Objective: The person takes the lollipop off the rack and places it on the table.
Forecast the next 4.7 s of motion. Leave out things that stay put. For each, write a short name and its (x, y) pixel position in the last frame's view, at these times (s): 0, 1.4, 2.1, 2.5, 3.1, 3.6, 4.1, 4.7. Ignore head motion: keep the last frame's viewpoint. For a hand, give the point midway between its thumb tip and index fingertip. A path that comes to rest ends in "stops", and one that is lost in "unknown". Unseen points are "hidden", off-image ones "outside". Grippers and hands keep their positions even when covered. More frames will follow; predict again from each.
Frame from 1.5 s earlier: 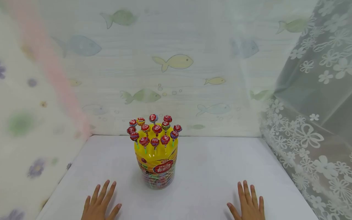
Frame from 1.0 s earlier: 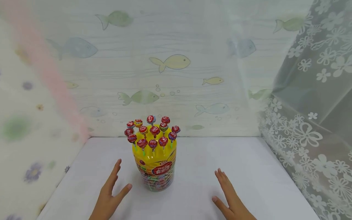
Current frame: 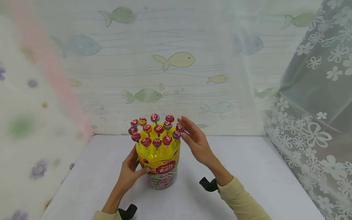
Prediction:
purple lollipop with red stick: (180, 129) (179, 128) (193, 128) (197, 143) (201, 158) (202, 162) stops
right hand: (180, 125) (177, 130) (189, 129) (193, 144) (199, 159) (201, 164) stops

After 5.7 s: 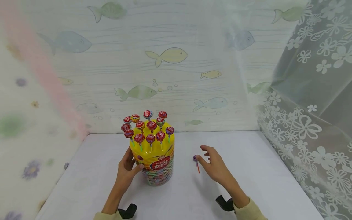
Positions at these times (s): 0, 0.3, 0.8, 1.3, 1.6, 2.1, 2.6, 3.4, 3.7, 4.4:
purple lollipop with green stick: (170, 132) (170, 132) (170, 132) (170, 132) (170, 132) (169, 133) (174, 126) (195, 139) (201, 144) (203, 156)
right hand: (196, 152) (192, 143) (174, 136) (170, 132) (167, 132) (166, 134) (171, 128) (192, 141) (198, 146) (201, 157)

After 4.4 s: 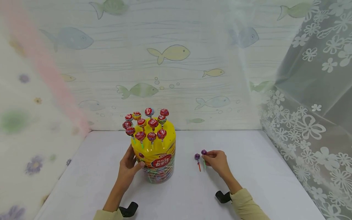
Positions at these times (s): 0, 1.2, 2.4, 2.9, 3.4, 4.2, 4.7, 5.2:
purple lollipop with green stick: (204, 155) (202, 157) (199, 161) stops
right hand: (202, 155) (203, 158) (194, 139) (182, 129) (170, 129) (161, 137) stops

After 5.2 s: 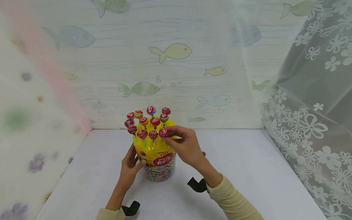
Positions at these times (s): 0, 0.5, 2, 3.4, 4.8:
red lollipop with yellow stick: (163, 134) (164, 134) (193, 138) (211, 151) (209, 155)
right hand: (161, 135) (163, 133) (189, 139) (209, 152) (208, 158)

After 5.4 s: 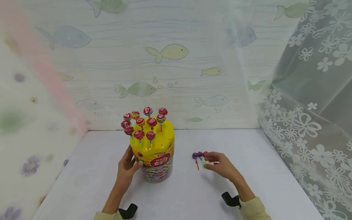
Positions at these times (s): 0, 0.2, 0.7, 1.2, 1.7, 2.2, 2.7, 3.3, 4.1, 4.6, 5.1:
green and red lollipop: (161, 119) (161, 119) (161, 119) (161, 119) (161, 119) (160, 120) (160, 120) (165, 121) (190, 136) (204, 144) (207, 151)
right hand: (202, 160) (197, 156) (180, 138) (169, 124) (161, 122) (160, 123) (159, 122) (164, 122) (188, 139) (202, 146) (207, 153)

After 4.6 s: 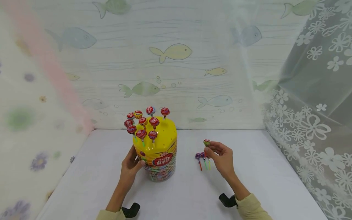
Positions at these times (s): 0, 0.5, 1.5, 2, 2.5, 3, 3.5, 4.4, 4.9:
green and red lollipop: (207, 144) (211, 152) (215, 155) (214, 156) stops
right hand: (205, 147) (210, 153) (214, 156) (214, 158) (213, 159) (214, 158) (214, 159) (195, 145) (178, 127)

